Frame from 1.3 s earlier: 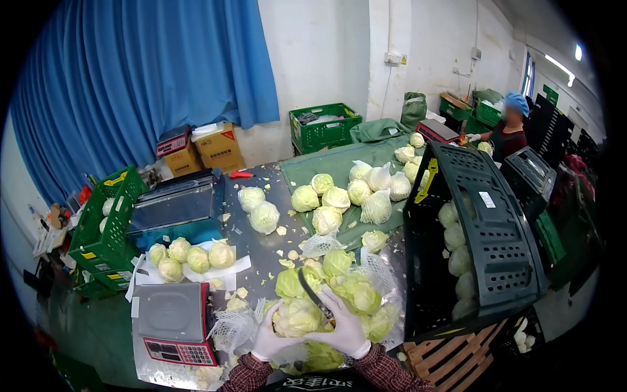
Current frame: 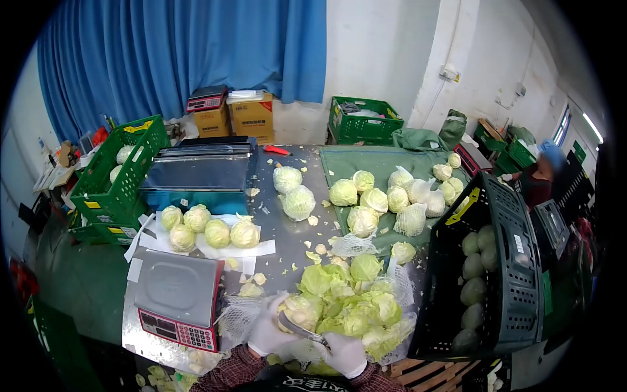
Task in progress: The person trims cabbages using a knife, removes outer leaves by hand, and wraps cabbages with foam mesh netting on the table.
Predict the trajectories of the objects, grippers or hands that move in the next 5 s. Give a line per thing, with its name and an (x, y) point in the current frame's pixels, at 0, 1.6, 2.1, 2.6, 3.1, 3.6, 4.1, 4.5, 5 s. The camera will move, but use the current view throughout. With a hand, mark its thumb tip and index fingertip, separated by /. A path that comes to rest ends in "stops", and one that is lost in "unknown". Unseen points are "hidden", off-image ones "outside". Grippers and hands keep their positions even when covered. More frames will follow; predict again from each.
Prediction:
curved knife: (302, 331) (396, 315) hidden hidden hidden hidden (364, 311) (427, 311) (392, 342)
pale green cabbage: (299, 313) (233, 214) stops
pale green cabbage: hidden hidden hidden (440, 257) (329, 326) (340, 330) (356, 336) (353, 334) (349, 327)
pale green cabbage: hidden hidden hidden (455, 270) (358, 307) (368, 314) (383, 318) (391, 326) (373, 335)
clear plastic bag: hidden hidden hidden (449, 263) (346, 315) (358, 321) (373, 326) (376, 330) (366, 331)
white foam mesh net: hidden hidden hidden hidden (329, 326) (340, 330) (356, 336) (353, 334) (349, 327)
white foam mesh net: hidden hidden hidden hidden (358, 307) (368, 314) (383, 318) (391, 326) (373, 335)
left hand: (306, 334)/(288, 295) (335, 251)/(341, 225) unknown
right hand: (315, 344)/(324, 340) (384, 332)/(389, 327) unknown

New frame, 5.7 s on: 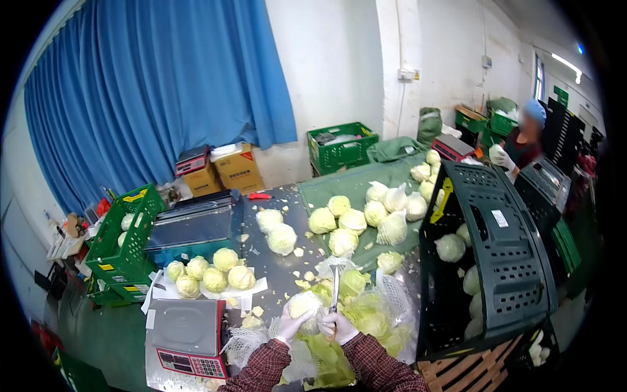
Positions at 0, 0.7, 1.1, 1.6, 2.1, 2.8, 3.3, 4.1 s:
curved knife: (335, 291) (385, 290) (336, 321) (346, 308) (359, 317) (355, 311) (370, 291) (346, 351)
pale green cabbage: (305, 308) (291, 303) (306, 324) (303, 339) (312, 342) (288, 334) (308, 338) (341, 347)
clear plastic bag: (313, 316) (337, 308) (306, 293) stops
white foam mesh net: (305, 308) (292, 303) (307, 324) (323, 341) (331, 338) (324, 337) (353, 275) (338, 281)
left hand: (310, 311)/(296, 297) (268, 299)/(297, 289) (310, 339)/(296, 305) (276, 324)/(304, 323) (292, 335)/(308, 325) (286, 338)/(293, 317) (297, 346)/(294, 328) (343, 362)/(331, 331)
right hand: (322, 317)/(331, 321) (378, 303)/(380, 308) (324, 329)/(334, 318) (340, 326)/(337, 335) (345, 336)/(335, 333) (332, 339)/(330, 331) (370, 316)/(384, 298) (353, 366)/(360, 365)

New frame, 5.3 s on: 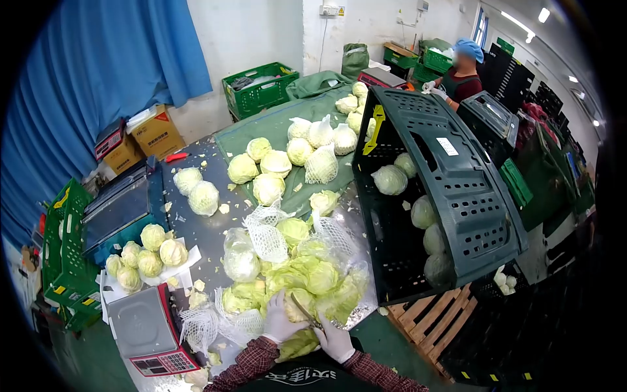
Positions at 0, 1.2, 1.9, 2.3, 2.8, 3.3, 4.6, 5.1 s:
curved knife: (305, 312) (315, 258) (271, 290) (334, 297) (298, 284) (292, 314) (292, 278) (289, 319)
pale green cabbage: (299, 306) (287, 325) (264, 315) (254, 307) (283, 310) (289, 309) (277, 314) (288, 312)
left hand: (309, 323)/(282, 290) (298, 347)/(272, 302) (277, 324)/(265, 304) (249, 309)/(239, 292) (296, 331)/(265, 292) (298, 324)/(270, 296) (287, 349)/(242, 294) (299, 327)/(264, 298)
right hand: (315, 330)/(321, 313) (322, 284)/(332, 269) (281, 312)/(287, 296) (316, 307)/(321, 289) (295, 310)/(298, 290) (306, 331)/(311, 313) (301, 303)/(290, 310) (303, 334)/(307, 314)

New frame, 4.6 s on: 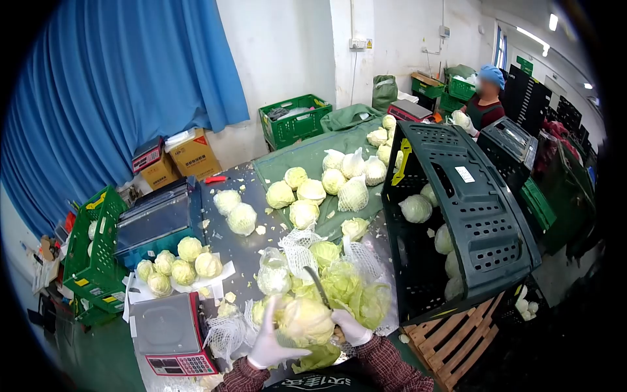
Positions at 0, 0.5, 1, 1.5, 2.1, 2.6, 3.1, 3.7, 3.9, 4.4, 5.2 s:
curved knife: (321, 292) (314, 331) (314, 323) (317, 305) (331, 305) (312, 289) (293, 334) (328, 279) (321, 293) (319, 291) (313, 273)
pale green cabbage: (306, 321) (313, 325) (310, 322) (309, 327) (262, 309) (297, 317) (285, 316) (205, 302) (158, 269) (142, 260) (142, 260)
pale green cabbage: (274, 279) (274, 279) (274, 279) (274, 279) (274, 279) (274, 279) (274, 279) (274, 279) (274, 279) (274, 279) (293, 293)
clear plastic bag: (273, 272) (273, 272) (273, 272) (273, 272) (273, 272) (273, 272) (273, 272) (273, 272) (273, 272) (273, 272) (296, 286)
white foam mesh net: (274, 279) (274, 279) (274, 279) (274, 279) (274, 279) (274, 279) (274, 279) (274, 279) (274, 279) (274, 279) (281, 313)
left hand: (312, 352)/(278, 299) (322, 341)/(293, 311) (321, 336)/(293, 313) (315, 344)/(289, 314) (233, 308)/(278, 296) (297, 346)/(255, 288) (299, 337)/(268, 301) (215, 313)/(193, 290) (170, 273)/(147, 266) (152, 259)/(131, 260) (299, 299)/(301, 290)
right hand: (328, 314)/(317, 321) (326, 346)/(332, 328) (323, 334)/(331, 317) (314, 329)/(326, 310) (315, 316)/(321, 295) (321, 305)/(303, 307) (312, 342)/(324, 340) (339, 295)/(343, 290) (325, 303)/(331, 298) (317, 301)/(324, 298) (306, 286)/(309, 276)

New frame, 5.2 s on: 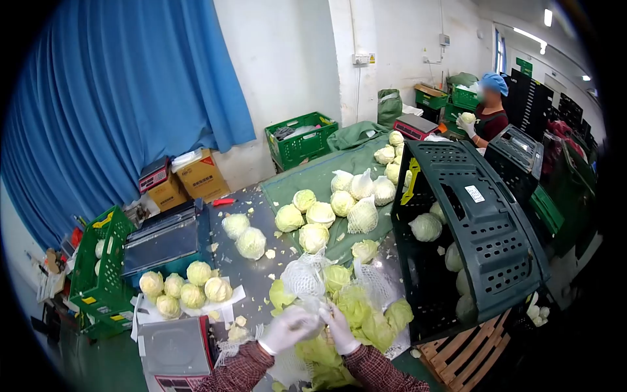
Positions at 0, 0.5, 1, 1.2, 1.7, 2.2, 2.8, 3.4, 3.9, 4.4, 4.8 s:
curved knife: (324, 299) (336, 336) (307, 327) (305, 333) (326, 325) (332, 325) (332, 326) (308, 358) (375, 301) (353, 314) (317, 334)
pale green cabbage: (305, 318) (298, 359) (298, 349) (297, 357) (314, 347) (304, 347) (294, 355) (290, 356) (308, 358) (299, 344) (304, 337)
clear plastic bag: (308, 312) (308, 364) (298, 344) (299, 348) (318, 346) (317, 351) (309, 355) (295, 360) (327, 345) (347, 332) hidden
white foam mesh net: (292, 336) (297, 360) (297, 350) (302, 350) (313, 348) (303, 347) (294, 357) (290, 357) (303, 360) (298, 344) (299, 338)
left hand: (311, 326)/(312, 318) (309, 380)/(307, 371) (283, 338)/(286, 333) (295, 343)/(297, 338) (320, 361)/(306, 342) (302, 369)/(305, 325) (292, 376)/(291, 331) (307, 358)/(312, 339) (285, 337)/(321, 326) (282, 343)/(300, 331) (294, 341)/(307, 336)
right hand: (318, 312)/(320, 301) (333, 363)/(330, 355) (297, 361)/(309, 331) (301, 359)/(311, 338) (321, 348)/(320, 347) (334, 358)/(317, 348) (333, 366)/(323, 348) (310, 390)/(303, 390) (370, 337)/(374, 349) (347, 323)/(354, 316) (313, 354)/(324, 338)

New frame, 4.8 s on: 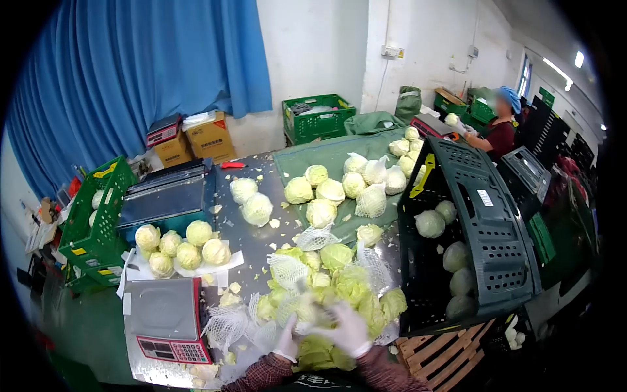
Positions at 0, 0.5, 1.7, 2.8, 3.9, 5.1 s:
curved knife: (319, 309) (331, 293) (334, 319) (329, 330) (314, 332) (331, 333)
pale green cabbage: (302, 312) (299, 329) (307, 372) (321, 312) (317, 322) (314, 327)
white foam mesh net: (297, 312) (305, 329) (282, 317) (268, 322) stops
left hand: (291, 314)/(303, 311) (282, 312)/(298, 310) (277, 308)/(269, 303) (325, 329)/(307, 302) (324, 337)/(302, 312) (322, 344)/(300, 317)
right hand: (313, 329)/(326, 313) (324, 314)/(322, 314) (330, 338)/(313, 331) (335, 342)/(340, 336) (326, 346)/(332, 343) (333, 339)/(341, 341)

